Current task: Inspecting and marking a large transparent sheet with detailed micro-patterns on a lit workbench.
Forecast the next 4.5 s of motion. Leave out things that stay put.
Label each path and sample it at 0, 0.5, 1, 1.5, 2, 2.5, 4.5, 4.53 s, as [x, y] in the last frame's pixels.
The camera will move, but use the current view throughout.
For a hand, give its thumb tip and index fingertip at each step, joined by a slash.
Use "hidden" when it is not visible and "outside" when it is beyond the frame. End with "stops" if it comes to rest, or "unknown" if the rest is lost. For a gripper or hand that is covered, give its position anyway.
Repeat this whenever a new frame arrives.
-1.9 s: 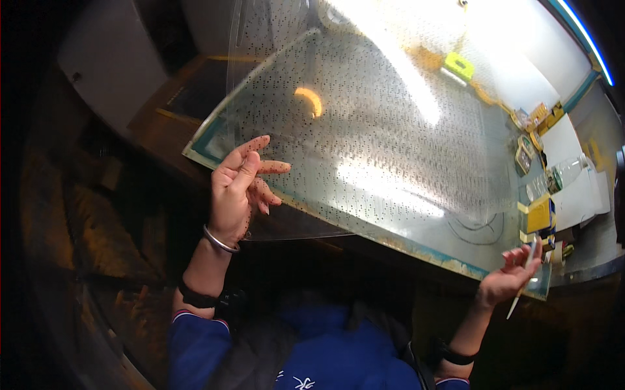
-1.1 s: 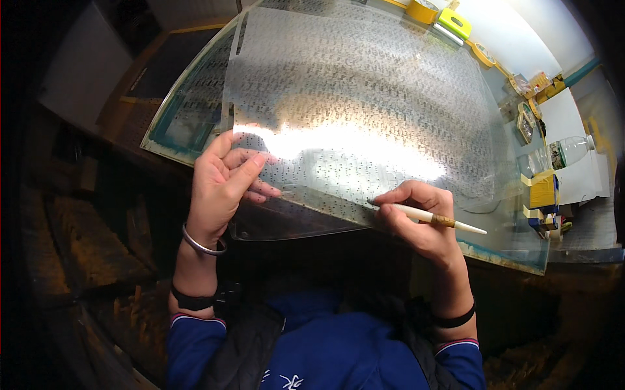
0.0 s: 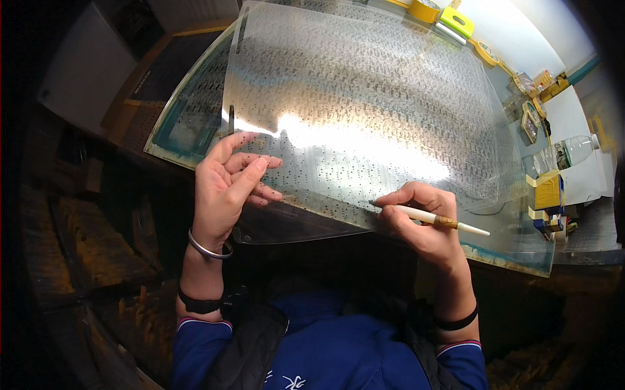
white craft knife with taped band: [431, 218] [426, 213] [458, 226] [409, 273] [422, 209] [417, 214] [395, 211] [390, 207]
clear film sheet with fine dot pattern: [358, 119] [361, 118] [361, 112] [366, 119] [386, 116] [385, 115] [393, 99] [393, 99]
left hand: [262, 158]/[257, 132] [262, 157]/[258, 131] [266, 155]/[263, 131] [272, 154]/[265, 126] [289, 145]/[277, 108] [290, 147]/[278, 109] [290, 150]/[278, 113] [290, 152]/[278, 116]
right hand: [388, 208]/[383, 203] [383, 207]/[378, 205] [443, 174]/[426, 157] [367, 272]/[343, 258] [380, 195]/[375, 189] [374, 201]/[368, 193] [352, 206]/[347, 201] [351, 204]/[346, 199]

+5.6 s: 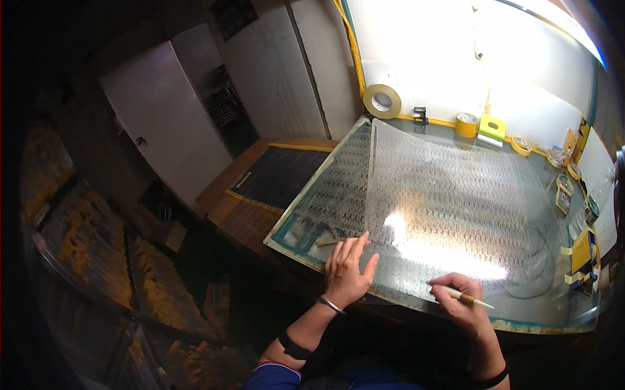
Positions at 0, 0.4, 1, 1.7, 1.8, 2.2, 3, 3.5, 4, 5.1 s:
white craft knife with taped band: [462, 296] [469, 288] [536, 324] [551, 308] [554, 308] [556, 308] [560, 302] [559, 312] stops
clear film sheet with fine dot pattern: [446, 217] [445, 213] [440, 228] [435, 231] [423, 220] [352, 189] hidden hidden hidden hidden
clear film sheet with rows of black pads: hidden hidden [470, 200] [470, 200] [470, 200] [470, 200] [470, 200] [470, 200] [470, 200] [443, 204]
left hand: [374, 256]/[368, 233] [371, 257]/[365, 235] [301, 247]/[297, 230] [268, 252]/[276, 236] [246, 235]/[253, 221] [206, 248]/[209, 236] [257, 257]/[245, 253] [239, 221]/[230, 214] [425, 292]/[435, 254] [383, 251]/[400, 238]
right hand: [436, 289]/[434, 286] [455, 262]/[453, 257] [524, 298]/[515, 297] [554, 284]/[544, 282] [557, 283]/[547, 281] [555, 281]/[547, 283] [558, 278]/[552, 278] [557, 284]/[550, 284] [551, 280]/[544, 281] [549, 284]/[547, 280]

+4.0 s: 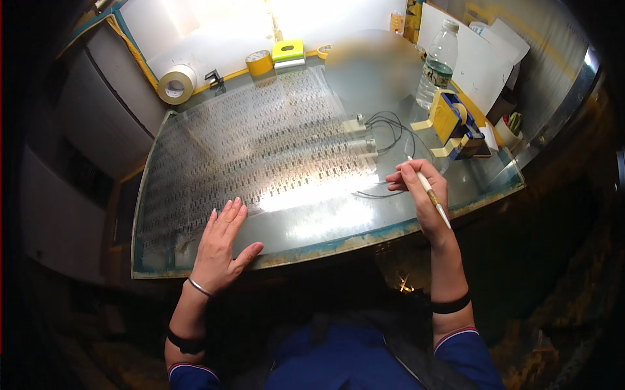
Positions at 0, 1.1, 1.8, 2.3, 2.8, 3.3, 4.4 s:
white craft knife with taped band: [430, 192] [435, 194] [431, 197] [439, 189] [433, 197] [395, 194] [415, 204]
clear film sheet with rows of black pads: [264, 151] [257, 149] [261, 178] [265, 190] [264, 189] [264, 184] [260, 193]
left hand: [257, 247]/[244, 207] [202, 230]/[210, 210] [210, 274]/[212, 260] [229, 291]/[235, 281] [215, 281]/[221, 274] [200, 274]/[203, 266] [223, 288]/[224, 284]
right hand: [406, 165]/[398, 170] [406, 170]/[402, 167] [399, 174]/[396, 175] [410, 170]/[406, 168] [396, 180]/[398, 171] [364, 203]/[375, 172] [381, 184]/[382, 185]

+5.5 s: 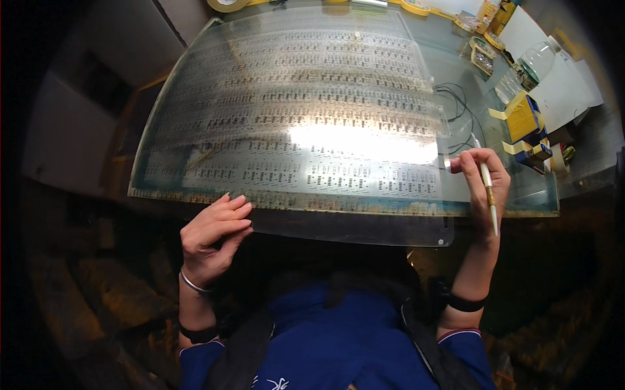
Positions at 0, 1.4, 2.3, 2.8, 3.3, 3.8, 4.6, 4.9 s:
white craft knife with taped band: [489, 193] [484, 184] [471, 186] [471, 186] [470, 186] [468, 189] [473, 182] [470, 190]
clear film sheet with rows of black pads: [308, 127] [303, 108] stops
left hand: [247, 228]/[248, 221] [252, 209]/[247, 189] [293, 185]/[293, 154] [294, 186]/[293, 156] unknown
right hand: [463, 154]/[461, 156] [456, 163]/[438, 155] [428, 178]/[429, 179] [429, 178]/[428, 179] [428, 177]/[428, 177] [427, 180]/[427, 182] [432, 173]/[431, 173] [427, 186]/[426, 186]

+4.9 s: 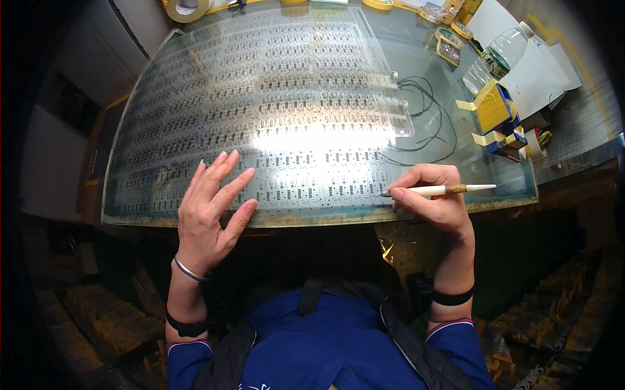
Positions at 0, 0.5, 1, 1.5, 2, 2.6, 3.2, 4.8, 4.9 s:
white craft knife with taped band: [440, 190] [422, 185] [421, 190] [433, 188] [458, 184] [453, 185] [455, 180] [451, 177] [452, 175]
clear film sheet with rows of black pads: [263, 119] [263, 119] [263, 119] [263, 119] [263, 119] [259, 125] [253, 134] [237, 123] [236, 119]
right hand: [393, 190]/[393, 189] [380, 176]/[378, 171] [374, 187]/[374, 184] [412, 146]/[403, 127] [441, 157]/[417, 172] [431, 150]/[411, 158] [437, 145]/[420, 150] [430, 141]/[424, 134] [430, 140]/[422, 132]

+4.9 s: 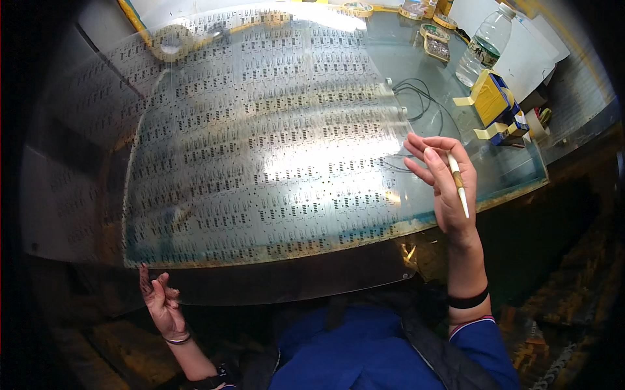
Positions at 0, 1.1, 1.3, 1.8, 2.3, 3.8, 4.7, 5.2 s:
white craft knife with taped band: [458, 179] [479, 181] [495, 178] [489, 183] [470, 182] [475, 176] stops
clear film sheet with rows of black pads: [244, 151] [231, 138] [227, 125] [225, 125] [235, 115] [256, 97] [254, 78] [249, 76]
left hand: [151, 282]/[141, 264] [159, 271]/[153, 246] [169, 264]/[163, 238] [185, 260]/[174, 231] [197, 255]/[179, 220] [203, 263]/[181, 212] [207, 266]/[179, 216] [205, 271]/[176, 222]
right hand: [431, 149]/[423, 142] [457, 149]/[447, 131] [491, 153]/[475, 127] [488, 166]/[465, 127] [447, 164]/[444, 129] [460, 153]/[462, 124] [460, 156]/[460, 128] [460, 157]/[459, 129]

